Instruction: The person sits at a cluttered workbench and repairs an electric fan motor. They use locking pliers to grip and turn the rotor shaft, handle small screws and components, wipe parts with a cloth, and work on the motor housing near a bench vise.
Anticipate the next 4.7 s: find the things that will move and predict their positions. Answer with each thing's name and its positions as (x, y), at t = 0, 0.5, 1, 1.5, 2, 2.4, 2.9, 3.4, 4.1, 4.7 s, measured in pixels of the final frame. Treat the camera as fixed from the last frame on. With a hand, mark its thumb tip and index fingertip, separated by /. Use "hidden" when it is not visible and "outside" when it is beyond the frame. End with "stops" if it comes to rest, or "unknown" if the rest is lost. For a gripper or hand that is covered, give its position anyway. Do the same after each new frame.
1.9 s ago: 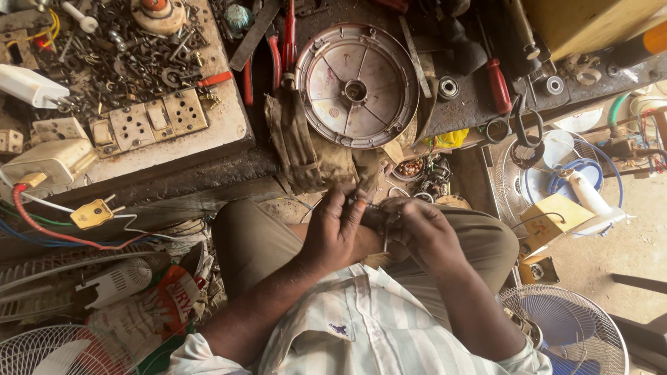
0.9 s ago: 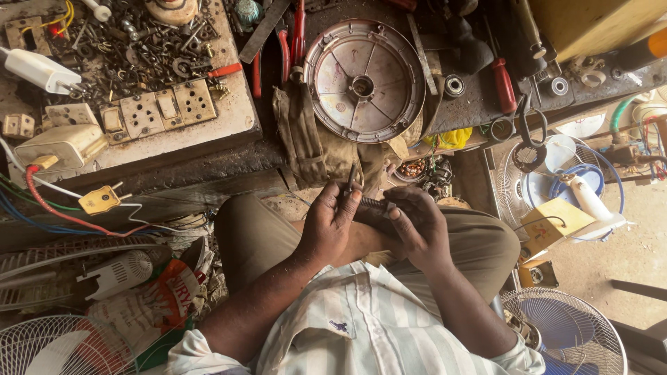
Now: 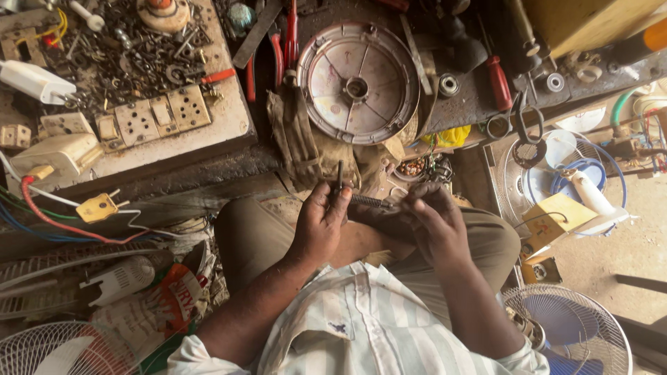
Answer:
left hand: (349, 192)/(352, 196) (353, 197)/(357, 197) (358, 202)/(356, 199) stops
right hand: (410, 210)/(414, 194) (381, 219)/(385, 201) (383, 217)/(384, 202) (383, 217)/(382, 202) (417, 181)/(417, 171) (472, 99)/(482, 69) (463, 101)/(471, 76) (463, 81)/(464, 49) (454, 97)/(464, 77) (467, 143)/(477, 131)

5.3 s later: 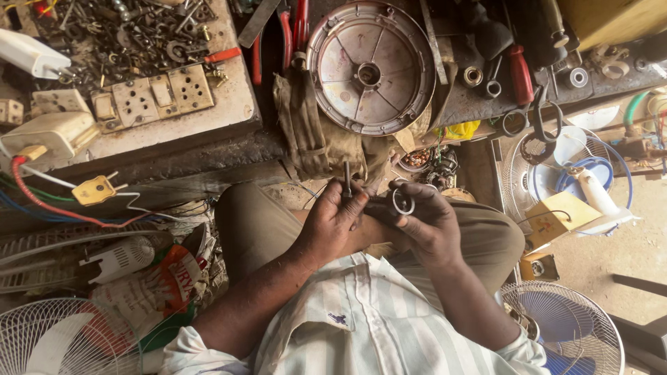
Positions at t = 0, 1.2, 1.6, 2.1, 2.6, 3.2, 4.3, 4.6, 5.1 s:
metal sleeve ring: (403, 201) (377, 210) (377, 212) (374, 212) (378, 208) (379, 211) (384, 216) stops
small steel spanner: (495, 78) (495, 78) (495, 78) (495, 78) (498, 72) (423, 209) (403, 223) (409, 207) (407, 220)
left hand: (361, 197)/(360, 197) (363, 212)/(365, 207) (365, 215)/(368, 208) (361, 212)/(367, 206) (366, 209)/(370, 205) (368, 211)/(372, 208) (375, 214)/(374, 212) (375, 214)/(373, 209) (377, 220)/(375, 213)
right hand: (400, 220)/(407, 189) (392, 222)/(396, 207) (393, 223)/(396, 210) (398, 222)/(403, 199) (489, 94)/(499, 81) (431, 229)/(435, 205) (407, 228)/(408, 218) (407, 229)/(414, 201) (416, 215)/(406, 206)

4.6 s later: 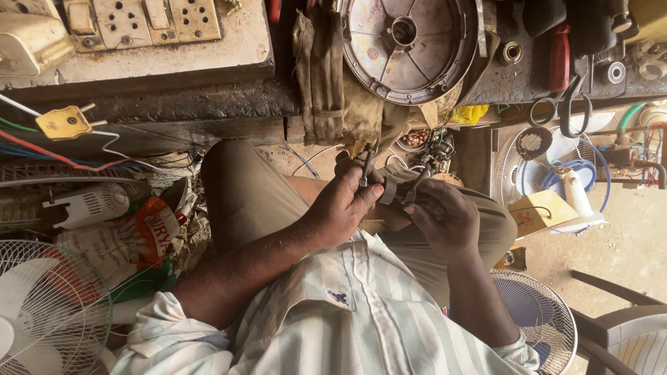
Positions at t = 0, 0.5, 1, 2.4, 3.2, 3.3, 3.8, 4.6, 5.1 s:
metal sleeve ring: (388, 191) (389, 195) (383, 193) (380, 194) (387, 200) (386, 201) (386, 197) (380, 196) (377, 199)
small steel spanner: (416, 185) (410, 199) (406, 198) (401, 195) (407, 207) (412, 200) (409, 199) hidden hidden
left hand: (378, 189)/(376, 183) (380, 195)/(379, 188) (373, 190)/(372, 184) (372, 187)/(373, 188) (378, 197)/(379, 193) (377, 196)/(379, 194) (373, 190)/(377, 190) (370, 195)/(372, 195) (363, 181)/(369, 187)
right hand: (407, 208)/(420, 180) (419, 195)/(408, 184) (394, 208)/(405, 178) (400, 205)/(401, 177) (422, 191)/(403, 203) (437, 188)/(410, 202) (421, 227)/(401, 194) (426, 253)/(399, 198) (415, 253)/(388, 202)

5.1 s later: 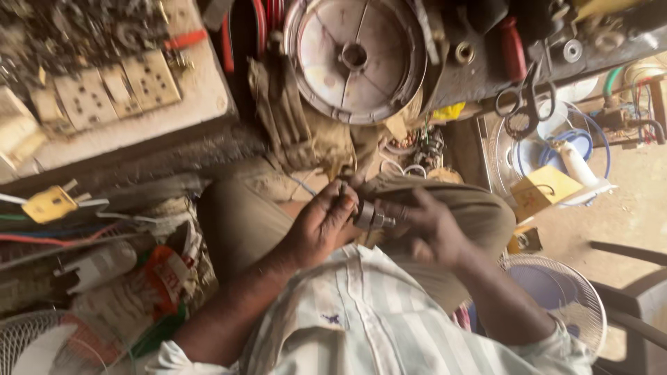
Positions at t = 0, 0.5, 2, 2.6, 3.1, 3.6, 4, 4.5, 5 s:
round maroon fan motor cover: (354, 55) (354, 55) (354, 55) (354, 55) (354, 55) (354, 55) (354, 55) outside outside
left hand: (348, 200)/(356, 204) (350, 198)/(352, 209) (286, 126)/(293, 95) unknown
right hand: (409, 262)/(377, 215) (420, 273)/(382, 217) unknown

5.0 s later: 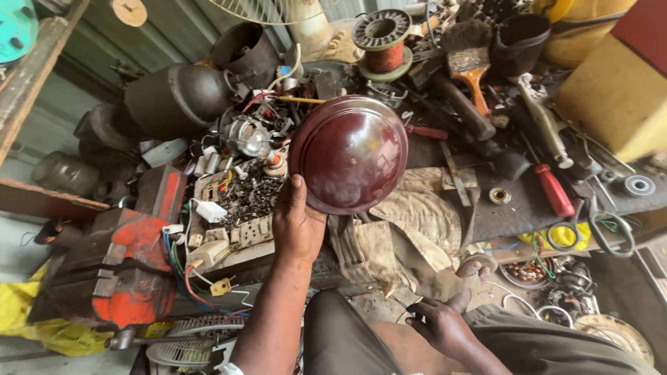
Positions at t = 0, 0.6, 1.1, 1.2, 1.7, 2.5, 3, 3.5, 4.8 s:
round maroon fan motor cover: (349, 154) (402, 212) (406, 209) (406, 209) (405, 208) (323, 101) (287, 82) stops
left hand: (294, 180)/(309, 161) (385, 245)/(390, 238) (391, 249)/(389, 232) (392, 250)/(390, 232) (392, 249)/(389, 232) (332, 125)/(335, 126) (302, 88)/(300, 88) (350, 185)/(341, 152) (358, 226)/(351, 193)
right hand: (410, 320)/(411, 311) (414, 321)/(416, 315) (414, 324)/(415, 316) (415, 324)/(417, 316) (415, 323)/(416, 315) (413, 324)/(415, 314) (418, 327)/(420, 316) (415, 327)/(418, 319) (431, 272)/(466, 239)

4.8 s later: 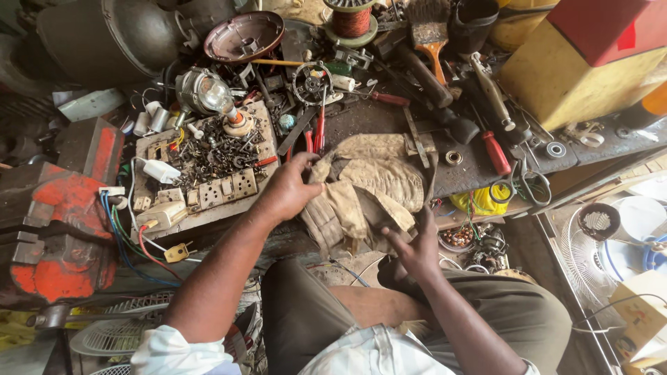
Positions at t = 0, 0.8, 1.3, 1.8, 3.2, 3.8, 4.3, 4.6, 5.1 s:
dirty khaki cloth: (367, 193) (379, 284) (359, 269) (363, 269) (366, 241) (379, 304) (417, 332) (363, 342) (314, 276)
left hand: (323, 187)/(316, 156) (360, 296)/(361, 270) (345, 256)/(332, 250) (359, 290)/(348, 263) (367, 250)/(359, 249) (407, 327)/(418, 315) (448, 371)/(466, 356) (393, 348)/(404, 335) (301, 328)/(283, 289)
right hand: (388, 231)/(419, 200) (389, 293)/(390, 278) (375, 253)/(386, 244) (378, 269)/(379, 257) (391, 283)/(393, 235) (381, 292)/(388, 247) (439, 319)/(433, 287) (377, 329)/(368, 287) (390, 262)/(355, 241)

